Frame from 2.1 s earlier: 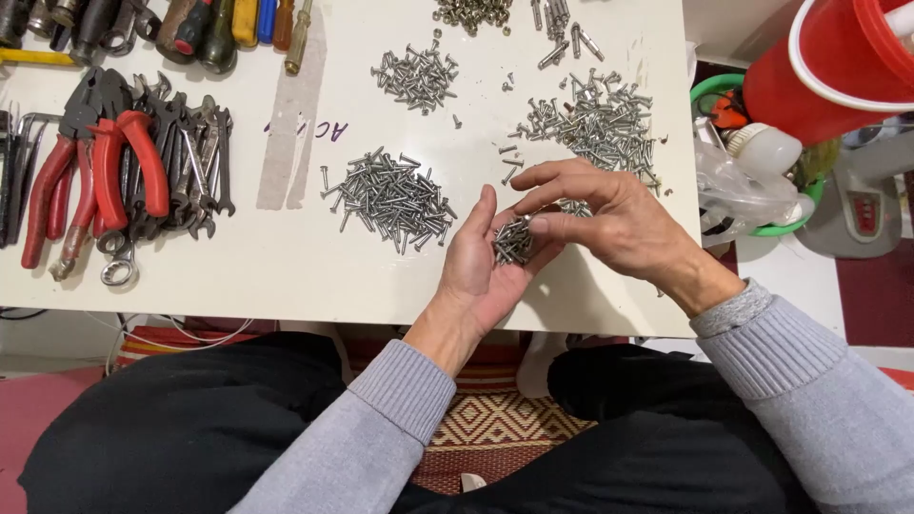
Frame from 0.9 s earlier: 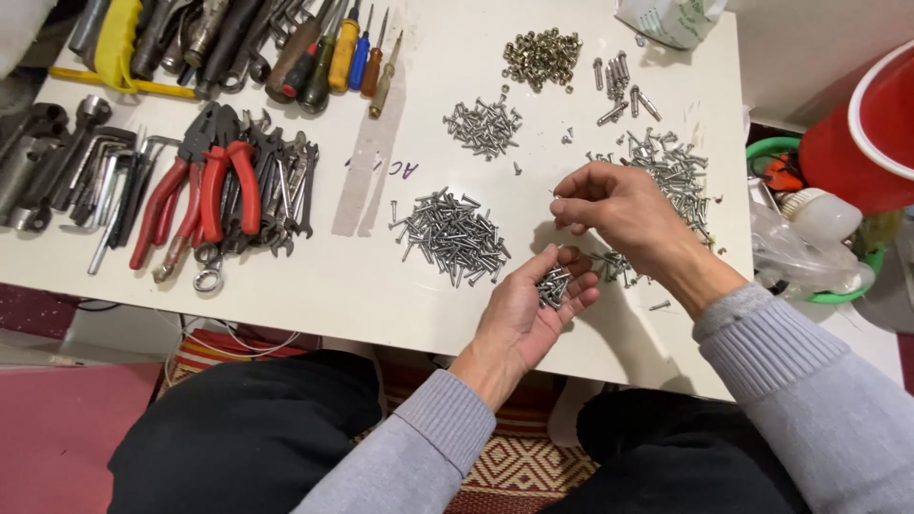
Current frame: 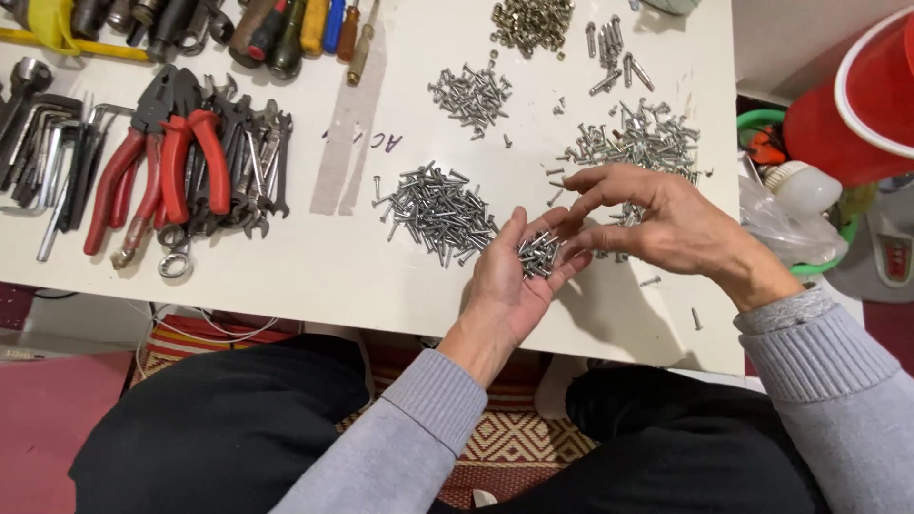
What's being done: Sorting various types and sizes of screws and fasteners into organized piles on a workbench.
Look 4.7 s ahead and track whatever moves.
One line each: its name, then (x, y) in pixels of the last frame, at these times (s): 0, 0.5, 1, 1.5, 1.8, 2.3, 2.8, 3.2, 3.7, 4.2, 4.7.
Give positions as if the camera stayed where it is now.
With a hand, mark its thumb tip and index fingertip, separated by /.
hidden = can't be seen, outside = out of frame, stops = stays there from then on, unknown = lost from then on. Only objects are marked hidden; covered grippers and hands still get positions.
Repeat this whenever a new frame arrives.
handful of silver screws: (537, 254) (553, 264) (555, 267) (555, 265) (548, 263) (543, 271) (538, 265) (539, 263) (542, 266) stops
long silver screw: hidden hidden hidden (575, 245) (578, 252) (548, 211) hidden hidden hidden hidden hidden
long silver screw: hidden hidden hidden hidden hidden hidden hidden hidden (572, 241) (576, 230) (509, 190)
left hand: (507, 212)/(551, 215) (525, 211)/(585, 223) (548, 224)/(585, 227) (549, 232)/(578, 230) (543, 225)/(572, 221) (544, 230)/(568, 228) (536, 229)/(560, 224) (521, 217)/(536, 224) (514, 217)/(566, 224) stops
right hand: (576, 244)/(561, 221) (585, 267)/(565, 236) (583, 262)/(574, 244) (592, 249)/(580, 237) (591, 252)/(579, 245) (562, 216)/(552, 205) (531, 206)/(523, 188) (565, 271)/(545, 226) (570, 253)/(558, 236) (583, 235)/(577, 218) (509, 201)/(503, 187)

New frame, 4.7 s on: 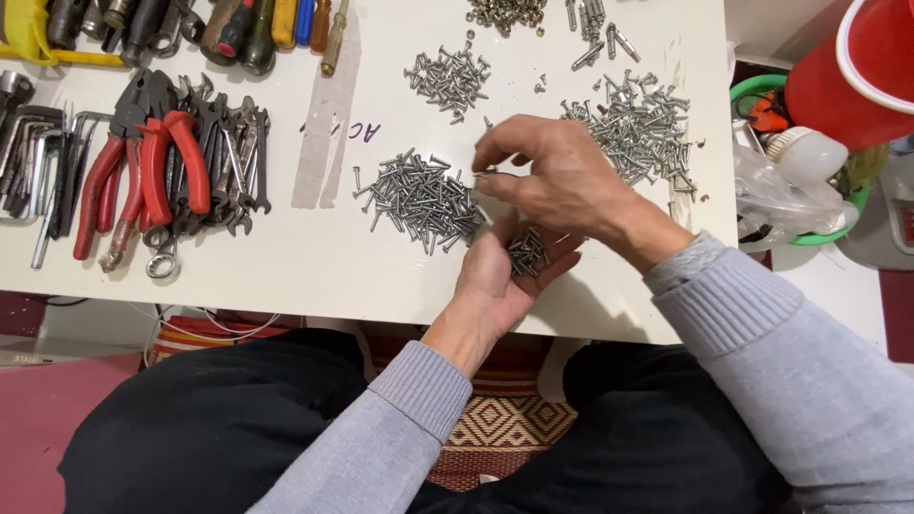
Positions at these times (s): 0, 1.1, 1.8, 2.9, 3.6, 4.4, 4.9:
left hand: (501, 199)/(554, 206) (486, 195)/(547, 212) (510, 205)/(549, 212) (500, 199)/(565, 209) stops
right hand: (484, 184)/(477, 170) (534, 236)/(523, 229) (493, 124)/(490, 107) (568, 276)/(554, 237) (576, 241)/(560, 231) (572, 245)/(548, 233) (574, 239)/(557, 233)

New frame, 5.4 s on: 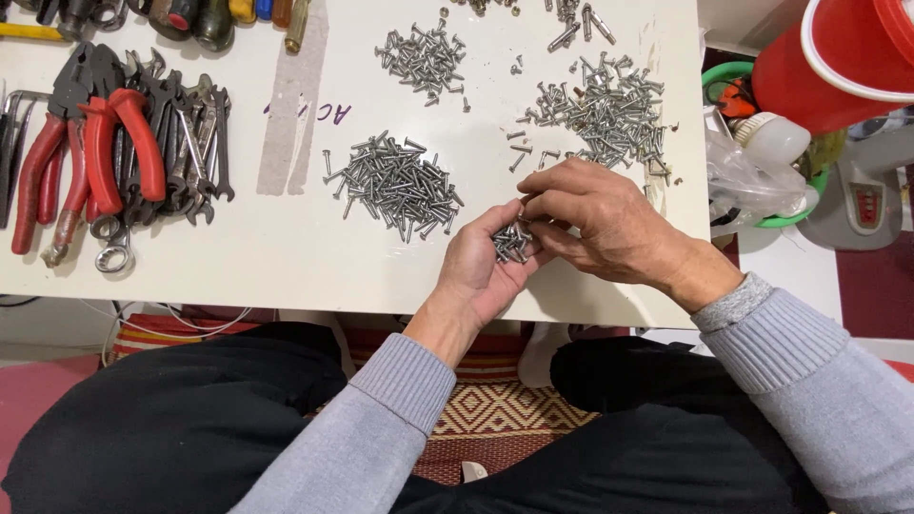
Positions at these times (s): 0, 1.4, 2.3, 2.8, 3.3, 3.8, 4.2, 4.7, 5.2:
handful of silver screws: (511, 241) (510, 245) (514, 243) (505, 240) (505, 241) (505, 242) (512, 241) (514, 243) (533, 264)
short silver screw: hidden hidden (455, 85) (466, 104) stops
left hand: (507, 201)/(535, 200) (513, 209)/(536, 200) (513, 210)/(537, 199) (474, 188)/(528, 192) (467, 183)/(536, 195) (494, 197)/(535, 188) (505, 195)/(534, 183) (500, 199)/(544, 197) (550, 229)/(568, 229)
right hand: (535, 222)/(525, 220) (547, 227)/(553, 223) (455, 82)/(441, 73) (529, 243)/(521, 218) (514, 251)/(506, 233) (507, 243)/(502, 228) (524, 229)/(515, 221) (527, 215)/(519, 202) (534, 209)/(526, 194)

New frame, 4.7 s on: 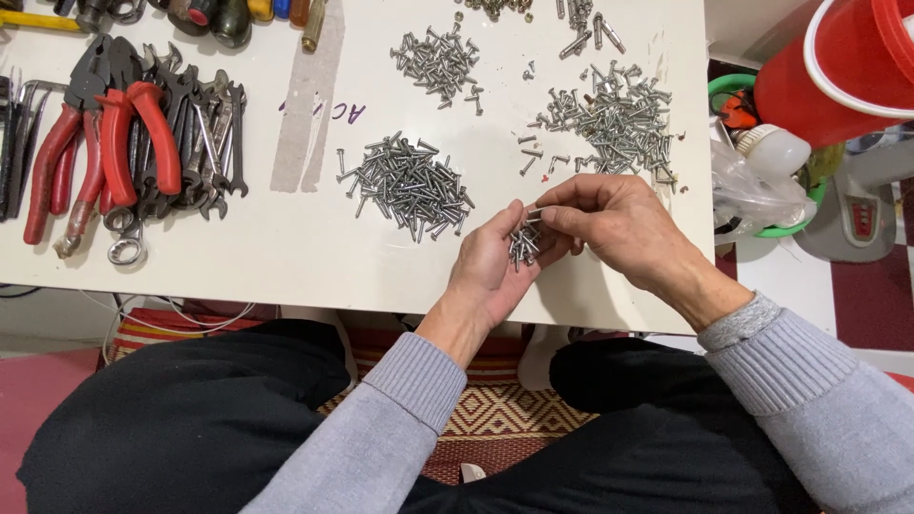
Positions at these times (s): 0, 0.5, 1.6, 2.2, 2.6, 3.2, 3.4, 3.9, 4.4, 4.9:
handful of silver screws: (523, 244) (541, 265) (527, 253) (531, 256) (516, 244) (527, 240) (525, 240) (528, 237) (526, 237) (531, 250)
long silver screw: (534, 216) (532, 207) (506, 178) (454, 174) hidden hidden hidden hidden hidden hidden
left hand: (510, 200)/(553, 200) (560, 231)/(577, 231) (528, 212)/(564, 217) (534, 224)/(562, 224) (516, 200)/(547, 199) (513, 188)/(555, 186) (512, 189)/(557, 187) (512, 190)/(553, 189) (515, 194)/(552, 192) (549, 210)/(552, 207)
right hand: (539, 216)/(531, 203) (546, 211)/(537, 196) (520, 177)/(512, 163) (473, 174)/(460, 165) (504, 177)/(492, 162) (542, 251)/(535, 230) (534, 250)/(532, 235) (545, 223)/(535, 221) (558, 211)/(552, 208) (559, 204)/(553, 203)

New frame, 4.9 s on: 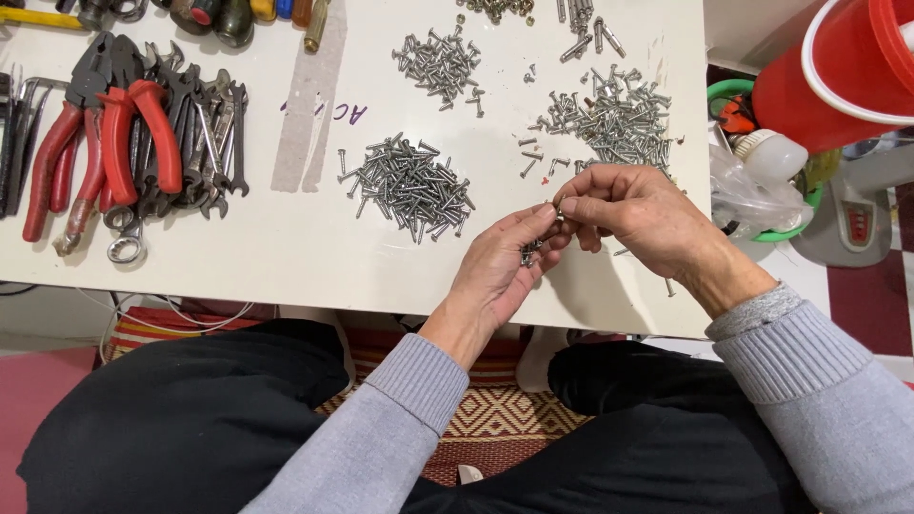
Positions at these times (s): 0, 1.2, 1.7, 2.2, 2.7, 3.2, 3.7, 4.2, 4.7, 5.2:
long silver screw: (558, 213) (456, 173) hidden hidden hidden hidden hidden hidden hidden hidden
long silver screw: hidden hidden hidden hidden hidden hidden hidden (555, 222) (546, 228) (537, 233)
left hand: (550, 211)/(553, 208) (523, 198)/(544, 202) (504, 193)/(539, 199) (499, 192)/(553, 202) (491, 185)/(560, 206) stops
right hand: (560, 205)/(554, 205) (467, 173)/(462, 158) (515, 190)/(511, 177) (552, 251)/(534, 217) (546, 246)/(532, 237) (553, 239)/(549, 234) (549, 237)/(545, 230) (569, 224)/(555, 216) (548, 249)/(531, 240) (548, 237)/(537, 225)

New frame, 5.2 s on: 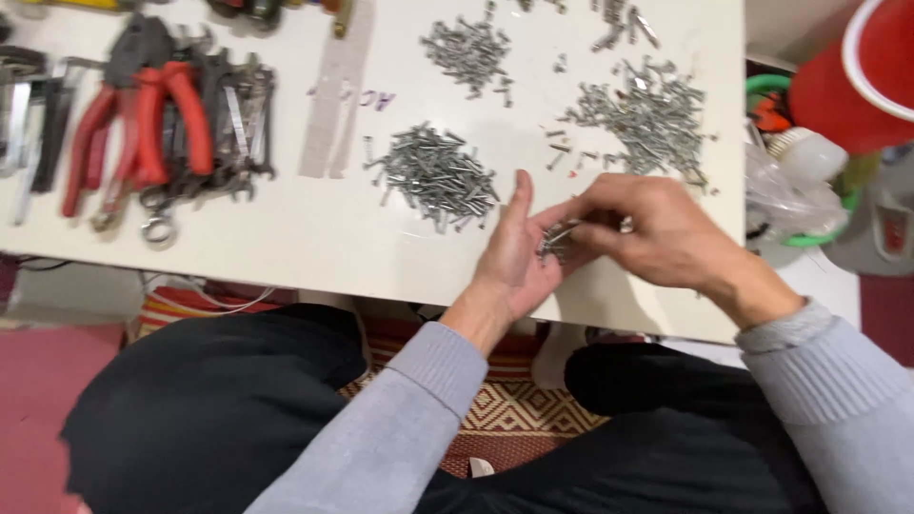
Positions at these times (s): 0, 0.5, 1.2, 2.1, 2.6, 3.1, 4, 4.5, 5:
long silver screw: (566, 228) (459, 158) hidden hidden hidden hidden hidden hidden hidden
long silver screw: hidden hidden hidden hidden hidden hidden (540, 227) (465, 156) hidden
left hand: (512, 176)/(591, 201) (530, 183)/(571, 201) (508, 177)/(584, 197) (505, 171)/(593, 192) (505, 172)/(592, 191) (501, 172)/(589, 190) (493, 173)/(578, 199) (505, 161)/(569, 189) (496, 176)/(581, 198)
right hand: (576, 233)/(566, 219) (471, 164)/(456, 143) (575, 260)/(566, 230) (569, 236)/(575, 230) (556, 256)/(561, 240) (548, 251)/(549, 242) (544, 237)/(547, 228) (480, 160)/(471, 156) (565, 184)/(556, 162)

